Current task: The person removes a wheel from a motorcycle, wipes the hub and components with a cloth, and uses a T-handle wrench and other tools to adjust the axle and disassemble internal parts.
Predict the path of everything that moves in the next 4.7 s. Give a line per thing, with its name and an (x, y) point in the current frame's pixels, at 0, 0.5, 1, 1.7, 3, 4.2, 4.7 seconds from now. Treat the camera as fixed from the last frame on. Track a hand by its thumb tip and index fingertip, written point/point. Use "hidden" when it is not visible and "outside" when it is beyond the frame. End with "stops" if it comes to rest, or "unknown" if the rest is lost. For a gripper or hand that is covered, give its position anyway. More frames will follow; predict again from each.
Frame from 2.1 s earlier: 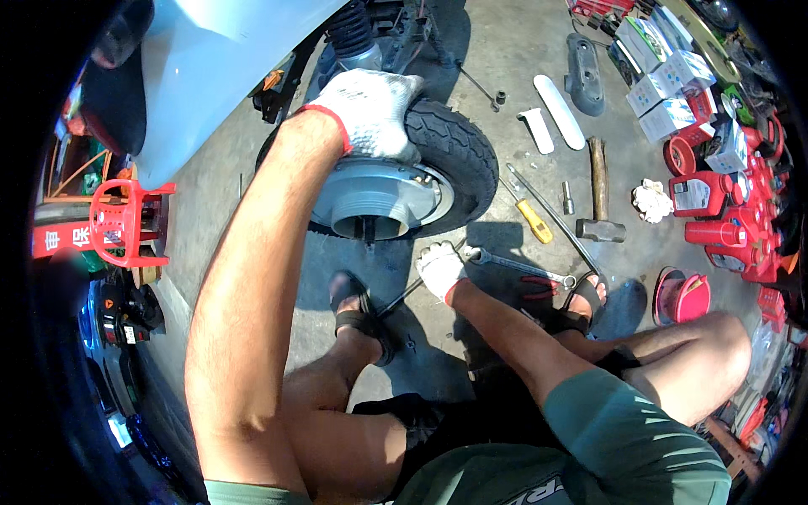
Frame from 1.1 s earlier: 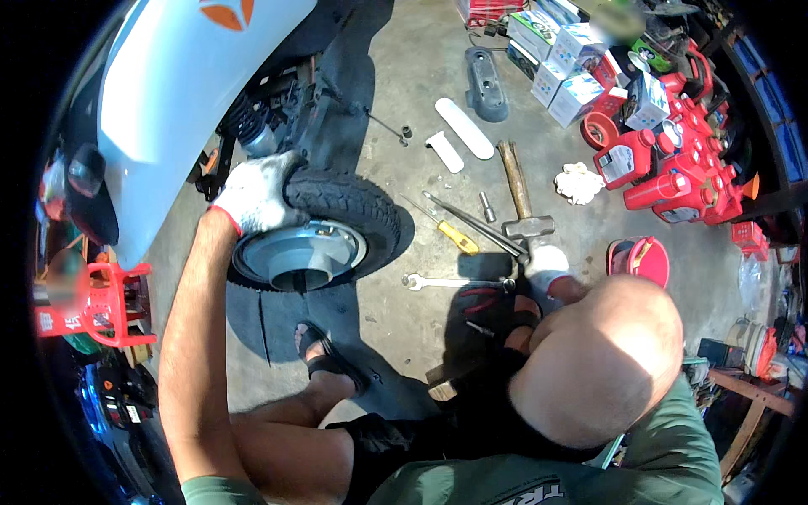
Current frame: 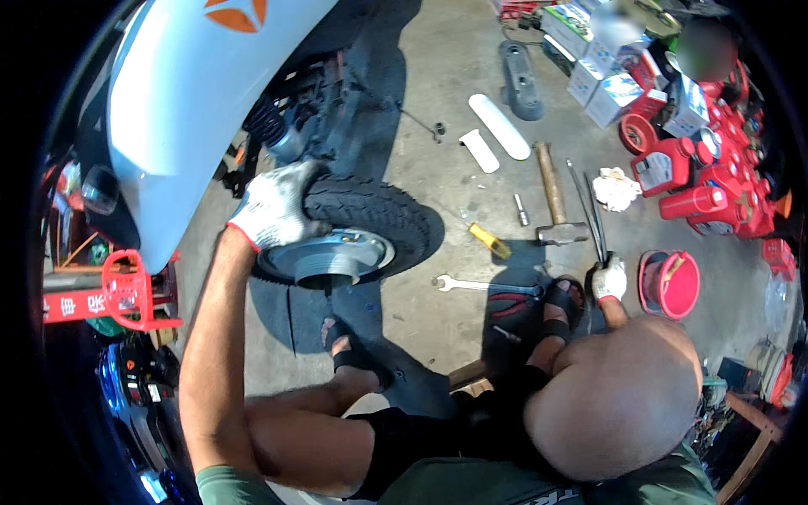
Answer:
motorcycle wheel with black tire and silver hub: (338, 235) (328, 236) (324, 242) (327, 249) (328, 234) (315, 232) (320, 233)
left hand: (323, 225)/(318, 171) (326, 226)/(322, 167) (231, 220)/(246, 216) (224, 237)/(234, 226) (219, 231)/(233, 222) (350, 314)/(356, 312) (362, 284)/(375, 259)
right hand: (601, 263)/(610, 254) (450, 245)/(442, 188) (415, 257)/(406, 193) (410, 265)/(419, 217) (399, 235)/(405, 195) (382, 273)/(390, 220) (370, 281)/(387, 221)

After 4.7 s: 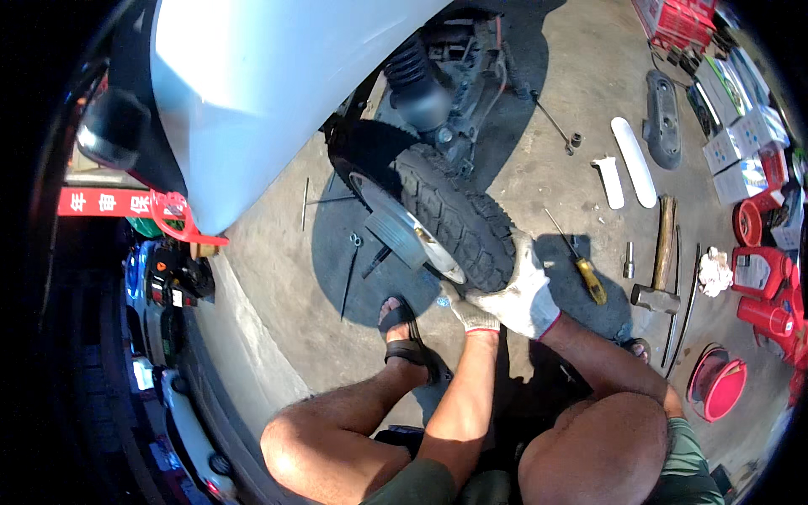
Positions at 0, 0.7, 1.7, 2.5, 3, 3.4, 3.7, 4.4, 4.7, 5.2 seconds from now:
motorcycle wheel with black tire and silver hub: (419, 212) (432, 205) (429, 205) (433, 208) (439, 202) (437, 201) (439, 197) (426, 213) (423, 210) (413, 212)
left hand: (445, 277)/(465, 253) (448, 273)/(460, 255) (450, 268)/(466, 249) (467, 288)/(489, 258) (452, 278)/(468, 248) (451, 277)/(470, 250) (456, 272)/(470, 271) (487, 299)/(435, 265) (475, 297)/(438, 271) (494, 287)/(435, 264)
right hand: (469, 293)/(508, 231) (477, 292)/(499, 228) (477, 285)/(509, 225) (464, 278)/(463, 243) (464, 271)/(487, 198) (461, 264)/(482, 194) (457, 259)/(480, 193) (463, 303)/(484, 241) (462, 306)/(479, 248) (467, 265)/(477, 206)

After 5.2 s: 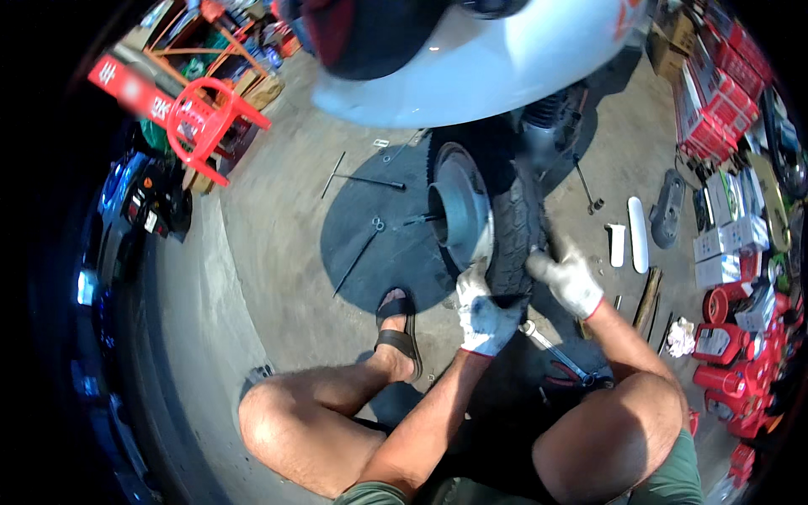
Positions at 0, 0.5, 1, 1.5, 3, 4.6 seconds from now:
motorcycle wheel with black tire and silver hub: (482, 208) (489, 205) (506, 217) (501, 218) (487, 225) (505, 204)
left hand: (522, 293)/(482, 259) (534, 297)/(487, 262) (555, 314)/(526, 280) (558, 302)/(553, 276) (372, 169)/(387, 163) (448, 126)/(437, 119)
right hand: (526, 261)/(535, 222) (500, 217)/(543, 176) (551, 247)/(584, 193) (565, 229)/(570, 175) (566, 267)/(583, 226) (580, 233)/(598, 189)

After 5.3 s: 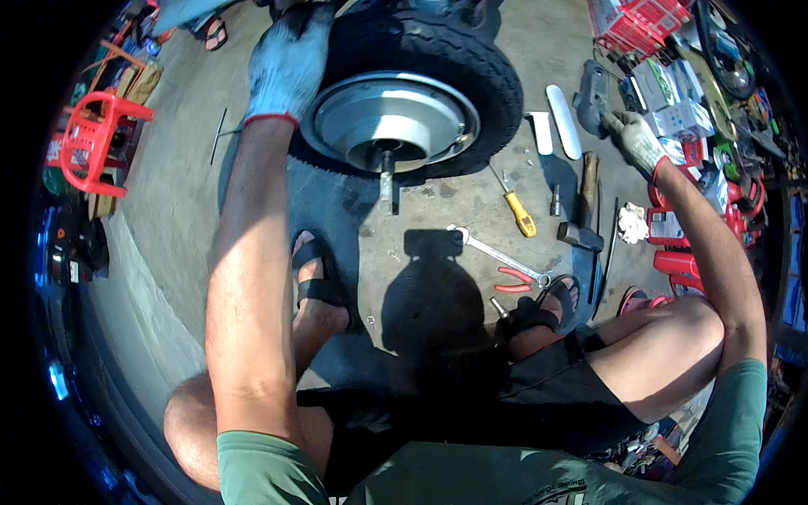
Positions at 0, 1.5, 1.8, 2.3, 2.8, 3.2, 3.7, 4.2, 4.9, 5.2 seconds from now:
long dark steel tire lever: (611, 252) (611, 252) (611, 252) (611, 252) (611, 252) (611, 252) (611, 252) (611, 252) (602, 233) (605, 233)
long dark steel tire lever: (596, 250) (596, 250) (596, 250) (596, 250) (596, 250) (596, 250) (596, 250) (596, 250) (596, 222) (599, 225)
blue plastic bin of parts: hidden hidden hidden (325, 444) (325, 444) (325, 444) (325, 444) (303, 420) (265, 372) (250, 350)
left hand: (325, 11)/(314, 12) (272, 90)/(274, 67) (167, 202)/(169, 184) (312, 342)/(307, 334) (376, 327)/(369, 317) (343, 395)/(331, 387) (388, 447)/(381, 440) (308, 364)/(300, 358) (242, 351)/(234, 349) (218, 329)/(210, 329)
right hand: (600, 111)/(601, 129) (605, 159)/(602, 152) (613, 167)/(610, 163) (602, 185)/(600, 180) (606, 190)/(603, 184) (606, 185)/(605, 182) (608, 190)/(605, 184) (638, 171)/(640, 171) (592, 293)/(592, 288) (598, 304)/(598, 298)

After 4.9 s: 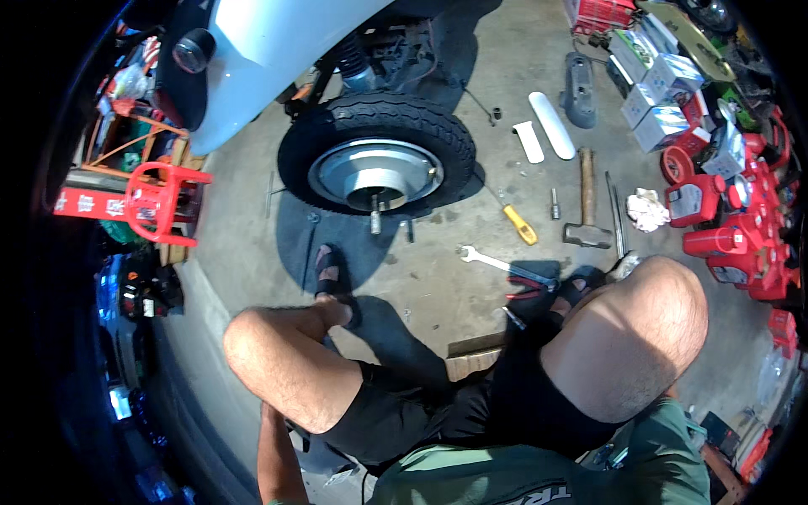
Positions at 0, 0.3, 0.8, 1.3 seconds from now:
long dark steel tire lever: (621, 227) (624, 227) (637, 238) (402, 268)
long dark steel tire lever: (614, 217) (617, 220) (625, 240) (392, 272)
thin dark steel tire lever: (307, 258) (307, 258) (310, 251) (328, 283)
blue plastic bin of parts: (304, 369) (293, 351) (276, 334) (276, 334)
left hand: (297, 362)/(292, 361) (276, 343)/(271, 344) (311, 276)/(304, 270) (345, 298)/(355, 295)
right hand: (622, 292)/(623, 287) (630, 304)/(631, 297) (682, 273)/(678, 261) (442, 296)/(436, 288)

